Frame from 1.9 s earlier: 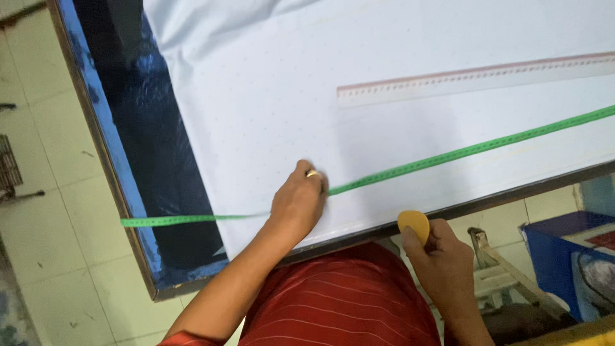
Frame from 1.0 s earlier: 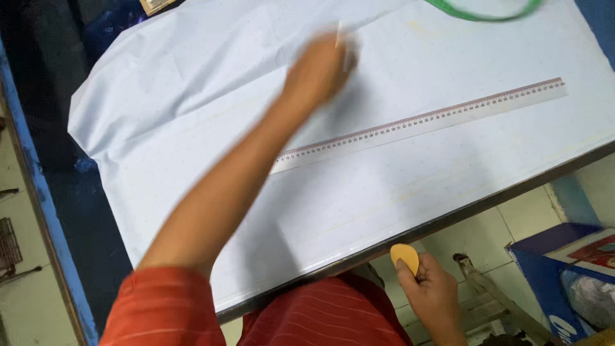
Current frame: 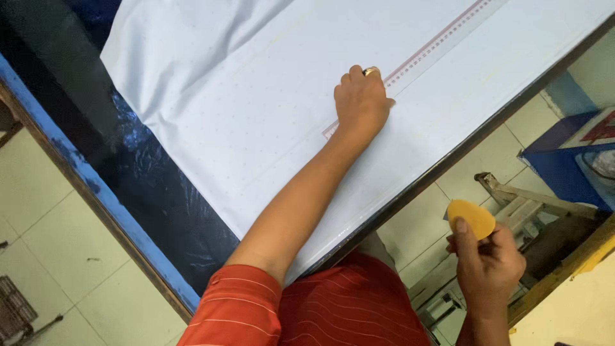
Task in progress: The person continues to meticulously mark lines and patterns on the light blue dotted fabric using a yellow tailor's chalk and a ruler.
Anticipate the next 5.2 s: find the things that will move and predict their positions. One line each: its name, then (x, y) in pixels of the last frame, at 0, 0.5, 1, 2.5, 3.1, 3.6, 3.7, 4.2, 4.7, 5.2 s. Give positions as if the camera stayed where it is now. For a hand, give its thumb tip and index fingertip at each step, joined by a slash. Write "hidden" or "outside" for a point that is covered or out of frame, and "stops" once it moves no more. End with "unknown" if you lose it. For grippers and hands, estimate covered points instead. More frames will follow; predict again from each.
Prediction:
clear ruler with red edge: (442, 46) (444, 69) (358, 194) (336, 197) (334, 191) (335, 190) (337, 192) (348, 196) (350, 197) (350, 191)
yellow tailor's chalk: (471, 219) (537, 197) (444, 220) (403, 212) (413, 204) (411, 205) (421, 199) (293, 58) (266, 38) (407, 218)
left hand: (392, 105)/(375, 93) (351, 125)/(354, 120) (296, 139)/(285, 128) (309, 129)/(276, 82) (311, 131)/(276, 80) stops
right hand: (465, 225)/(473, 229) (525, 204)/(534, 206) (444, 226)/(440, 221) (404, 218)/(402, 213) (410, 211)/(411, 209) (410, 211)/(411, 213) (422, 201)/(421, 208) (292, 67)/(312, 79) (271, 48)/(287, 59) (407, 229)/(426, 236)

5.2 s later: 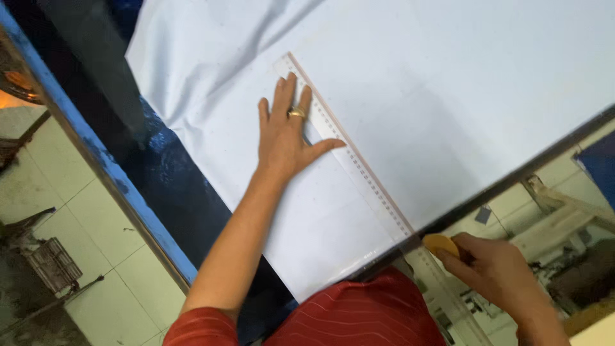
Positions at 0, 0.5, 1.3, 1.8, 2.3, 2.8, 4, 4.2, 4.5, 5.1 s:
clear ruler with red edge: (377, 195) (364, 206) (368, 206) (363, 201) (371, 207) (374, 209) (427, 129) (481, 99) (488, 80) (129, 160)
yellow tailor's chalk: (440, 246) (433, 256) (448, 237) (298, 62) (325, 104) (451, 259) (522, 191) (601, 140) outside (433, 75)
left hand: (342, 151)/(305, 89) (330, 160)/(292, 101) (335, 158)/(296, 98) (335, 159)/(296, 98) (340, 161)/(301, 101) (337, 158)/(296, 98) (395, 135)/(365, 98) (445, 110)/(412, 74) (336, 137)/(292, 145) (133, 137)/(99, 122)
right hand: (439, 258)/(460, 268) (433, 263)/(427, 257) (446, 243)/(447, 248) (299, 76)/(316, 86) (321, 120)/(339, 117) (447, 270)/(456, 275) (526, 195)/(514, 193) (603, 148)/(594, 152) outside (441, 80)/(429, 80)

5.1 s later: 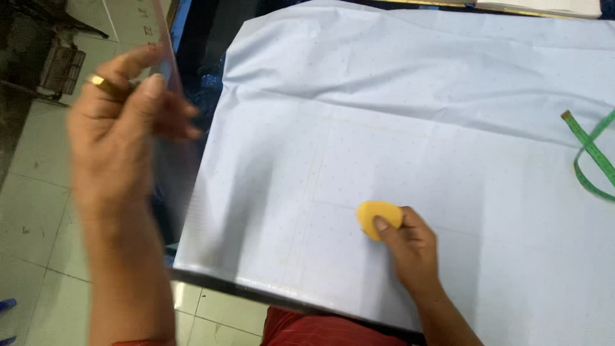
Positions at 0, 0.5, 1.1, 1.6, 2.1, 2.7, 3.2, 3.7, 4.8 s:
clear ruler with red edge: (161, 96) (275, 176) (294, 213) (294, 221) (287, 216) (281, 211) (283, 214) (221, 142) (226, 81)
yellow tailor's chalk: (380, 218) (355, 120) (345, 116) (338, 125) (322, 185) (332, 115) (322, 155) (374, 189) (386, 116)
left hand: (174, 91)/(170, 65) (268, 201)/(265, 163) (292, 225)/(292, 201) (292, 231)/(292, 207) (286, 229)/(286, 203) (279, 223)/(279, 201) (281, 226)/(281, 204) (211, 158)/(215, 131) (265, 93)/(255, 87)
right hand: (380, 225)/(376, 219) (353, 128)/(366, 113) (349, 118)/(351, 107) (341, 127)/(344, 115) (325, 185)/(330, 171) (336, 117)/(339, 106) (321, 158)/(328, 145) (374, 199)/(378, 189) (385, 120)/(387, 126)

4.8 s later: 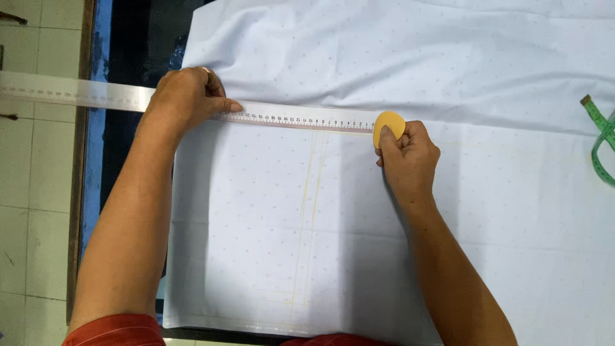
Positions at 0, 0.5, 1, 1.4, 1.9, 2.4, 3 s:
green measuring tape: (604, 133) (604, 133) (604, 133) (604, 133) (604, 133) (604, 133) outside
clear ruler with red edge: (183, 103) (216, 79) (362, 177) (367, 174) (365, 168) (389, 198) (413, 264)
yellow tailor's chalk: (388, 129) (404, 214) (401, 138) (397, 125) (404, 276) (565, 195) outside
left hand: (236, 112)/(222, 105) (219, 76)/(213, 71) (371, 130)/(360, 122) (372, 130)/(361, 123) (370, 130)/(360, 126) (396, 191)/(384, 184) (414, 292)/(395, 258)
right hand: (387, 134)/(390, 141) (402, 219)/(407, 228) (398, 149)/(410, 127) (389, 128)/(398, 111) (405, 282)/(401, 262) (572, 199)/(558, 189) outside

